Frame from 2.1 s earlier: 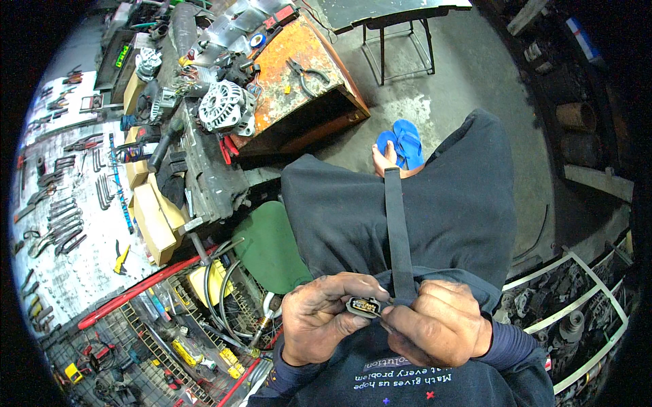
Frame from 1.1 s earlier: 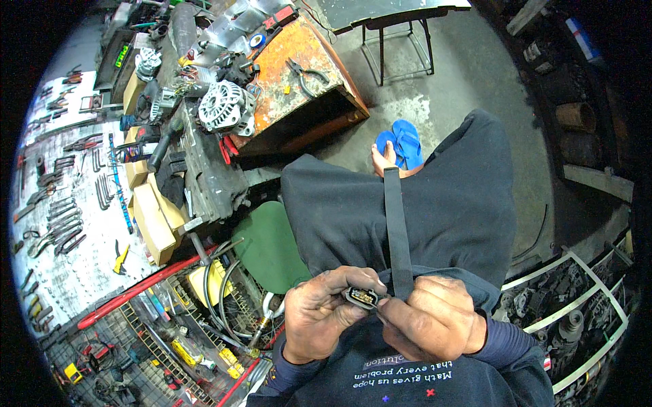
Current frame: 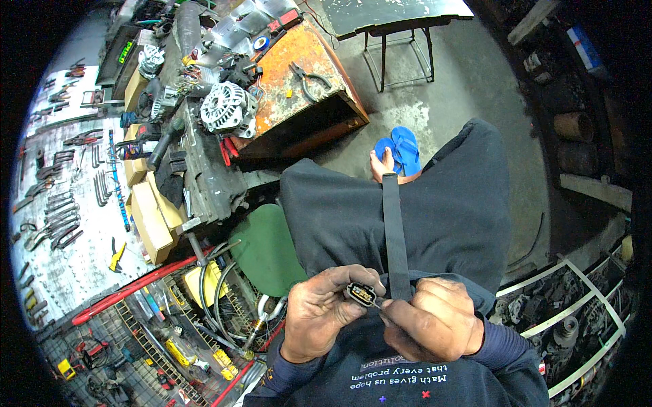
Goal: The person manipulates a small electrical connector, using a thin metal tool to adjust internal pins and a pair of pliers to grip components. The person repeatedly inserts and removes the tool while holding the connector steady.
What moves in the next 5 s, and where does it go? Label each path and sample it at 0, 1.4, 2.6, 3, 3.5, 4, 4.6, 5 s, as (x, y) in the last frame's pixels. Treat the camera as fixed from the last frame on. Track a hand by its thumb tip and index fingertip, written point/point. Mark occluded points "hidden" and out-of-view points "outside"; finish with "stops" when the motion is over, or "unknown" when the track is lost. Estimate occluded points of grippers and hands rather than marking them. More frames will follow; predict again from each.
small gray electrical connector: (361, 294) (363, 293) (119, 335) (341, 260) (348, 298) (357, 304) stops
thin metal pick tool: (378, 306) (380, 306) (430, 262) (410, 264) (366, 285) (375, 284) (378, 294) (375, 296)
left hand: (366, 309)/(367, 276) (366, 308)/(370, 272) (238, 258)/(232, 227) (348, 279)/(345, 235) (341, 309)/(352, 278) (351, 318)/(359, 289) (347, 325)/(362, 293) (344, 317)/(360, 287)
right hand: (388, 323)/(385, 303) (387, 321)/(386, 301) (440, 268)/(447, 256) (423, 271)/(427, 258) (382, 292)/(375, 279) (384, 294)/(377, 282) (392, 300)/(386, 288) (390, 299)/(381, 287)

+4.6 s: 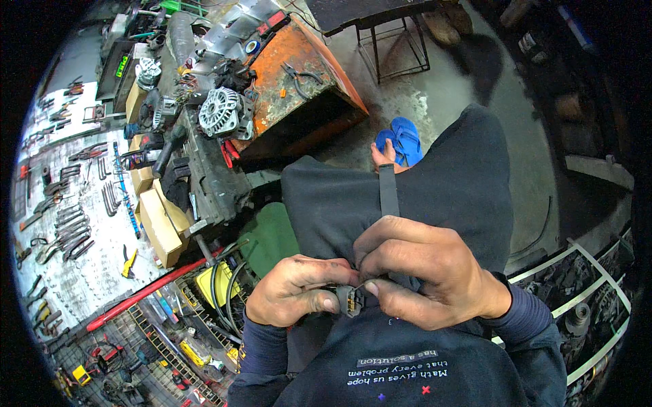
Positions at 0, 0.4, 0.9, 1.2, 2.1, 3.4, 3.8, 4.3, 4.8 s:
small gray electrical connector: (349, 300) (352, 297) (355, 304) (355, 292) (406, 309) (490, 275) (486, 274) (478, 272) (450, 260)
thin metal pick tool: (366, 282) (363, 284) (372, 282) (379, 289) (431, 320) (506, 290) (518, 288) (498, 290) (527, 263)
left hand: (340, 314)/(356, 282) (336, 306)/(355, 277) (339, 314)/(362, 290) (338, 301)/(369, 276) (402, 321)/(414, 286) (491, 292)/(490, 250) (486, 291)/(488, 252) (477, 289)/(480, 250) (459, 270)/(461, 233)
right hand: (380, 288)/(372, 276) (380, 287)/(369, 275) (379, 288)/(375, 277) (390, 297)/(389, 283) (425, 345)/(439, 324) (493, 301)/(516, 301) (509, 290)/(531, 286) (489, 297)/(510, 290) (516, 275)/(537, 269)

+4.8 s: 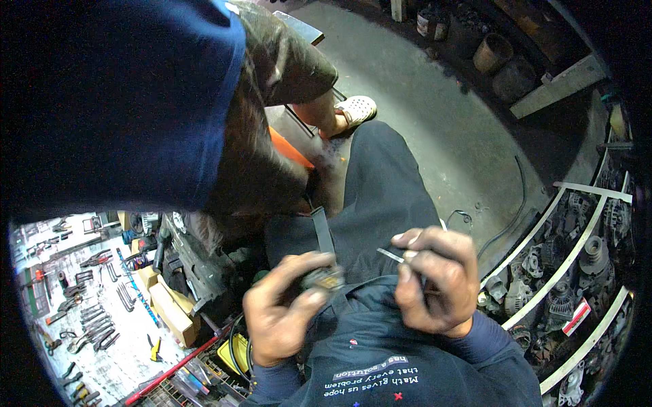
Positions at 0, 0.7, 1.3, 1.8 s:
small gray electrical connector: (324, 279) (317, 318) (309, 317) (302, 317)
thin metal pick tool: (395, 257) (326, 323) (311, 317) (306, 322)
left hand: (333, 285)/(332, 254) (312, 331)/(315, 299) (309, 331)/(305, 298) (298, 330)/(303, 302)
right hand: (395, 272)/(404, 259) (331, 334)/(324, 322) (318, 338)/(304, 321) (315, 329)/(303, 321)

